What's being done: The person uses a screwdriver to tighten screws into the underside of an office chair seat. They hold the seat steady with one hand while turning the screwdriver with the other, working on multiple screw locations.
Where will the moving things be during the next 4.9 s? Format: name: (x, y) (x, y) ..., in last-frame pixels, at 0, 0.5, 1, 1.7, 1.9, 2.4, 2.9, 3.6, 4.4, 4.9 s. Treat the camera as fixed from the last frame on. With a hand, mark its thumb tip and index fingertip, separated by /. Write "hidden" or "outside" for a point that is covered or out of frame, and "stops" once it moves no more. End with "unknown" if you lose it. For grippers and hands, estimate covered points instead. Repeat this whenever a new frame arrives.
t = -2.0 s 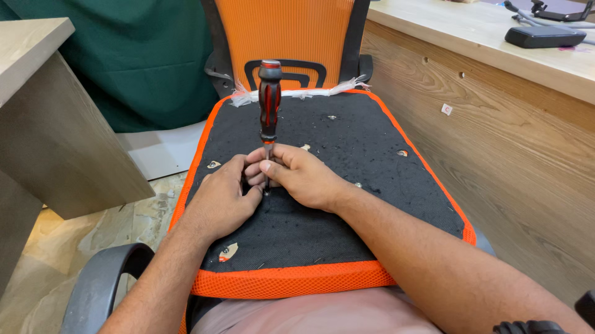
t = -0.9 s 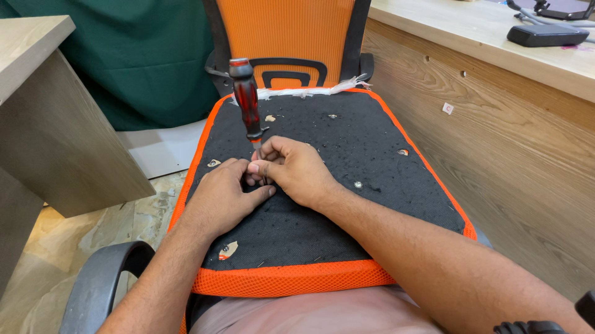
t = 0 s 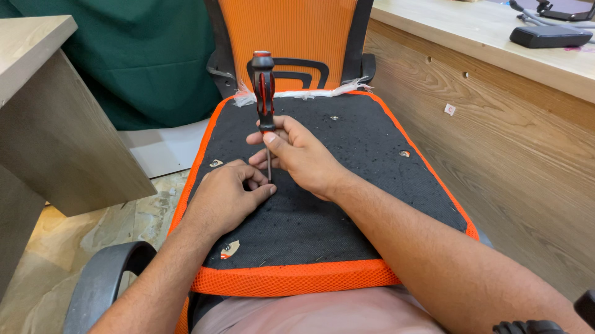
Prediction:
red and black screwdriver: (266, 111) (280, 116) (269, 116) (266, 116) (270, 119) (276, 118) (263, 120) (273, 115) (277, 117) (277, 118)
right hand: (270, 133)/(259, 128) (272, 132)/(267, 124) (267, 134)/(254, 132) (273, 131)/(255, 121) (268, 138)/(257, 132) (272, 134)/(258, 120) (251, 145)/(258, 134) (265, 134)/(259, 131) stops

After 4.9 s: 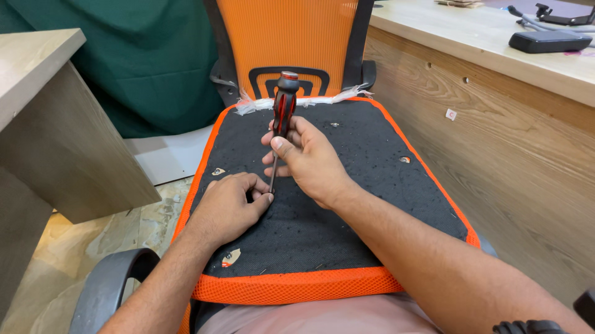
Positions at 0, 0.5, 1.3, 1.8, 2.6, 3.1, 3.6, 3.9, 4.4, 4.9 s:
red and black screwdriver: (282, 125) (273, 125) (359, 135) (403, 133) (362, 131) (369, 113) (372, 114) (354, 122) (358, 120) (365, 120)
orange-edged chair seat with black underside: (314, 191) (315, 192) (310, 189) (305, 193) (301, 192) (305, 191) stops
small black screw: hidden hidden (323, 172) (339, 173) (333, 178) (361, 190) stops
left hand: (269, 200)/(265, 197) (270, 200)/(267, 196) (307, 205)/(298, 176) (338, 184)/(331, 175) (332, 183)/(334, 175) (358, 201)/(349, 197) (362, 196)/(351, 192) (363, 199)/(346, 196) (356, 196)/(346, 194) (362, 195)/(351, 192)
right hand: (273, 139)/(268, 127) (276, 142)/(259, 124) (359, 141)/(358, 137) (396, 146)/(402, 142) (359, 144)/(366, 130) (364, 116)/(357, 107) (366, 116)/(360, 107) (356, 129)/(341, 124) (362, 128)/(344, 117) (363, 131)/(350, 118)

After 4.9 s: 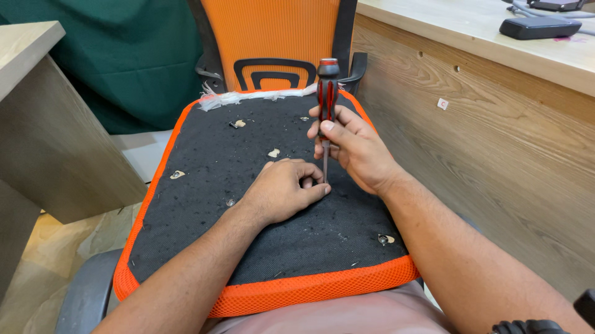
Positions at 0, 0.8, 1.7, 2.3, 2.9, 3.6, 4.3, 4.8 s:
right hand: (325, 126)/(313, 113) (334, 125)/(310, 125) (321, 135)/(318, 129) (329, 131)/(311, 128) (322, 134)/(316, 125) (327, 133)/(316, 127) (324, 160)/(312, 161) (319, 163)/(326, 161)

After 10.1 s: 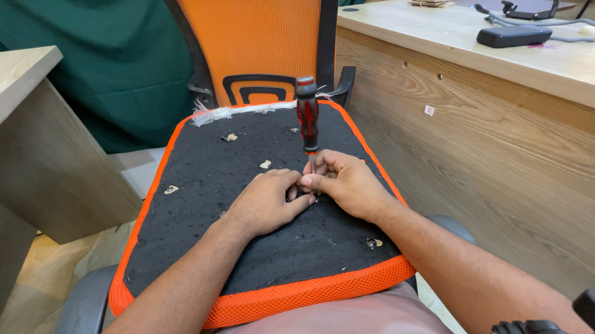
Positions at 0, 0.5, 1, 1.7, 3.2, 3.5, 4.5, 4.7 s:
red and black screwdriver: (310, 132) (308, 132) (307, 133) (309, 133) (318, 132) (316, 130) (320, 130) (322, 130)
right hand: (306, 179)/(305, 174) (311, 174)/(305, 169) (309, 175)/(305, 172) (309, 177)/(301, 174) (313, 172)/(305, 169) (311, 172)/(308, 170) (313, 171)/(310, 170) (316, 171)/(308, 170)

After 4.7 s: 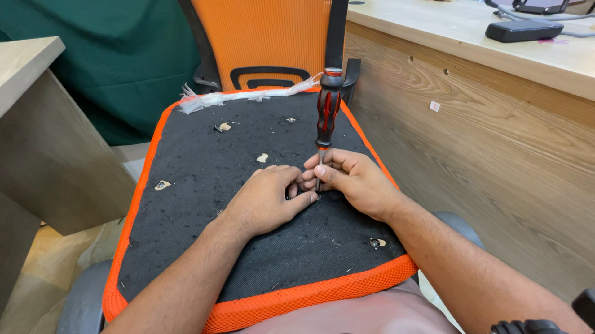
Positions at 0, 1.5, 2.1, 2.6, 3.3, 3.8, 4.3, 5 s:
red and black screwdriver: (325, 126) (321, 127) stops

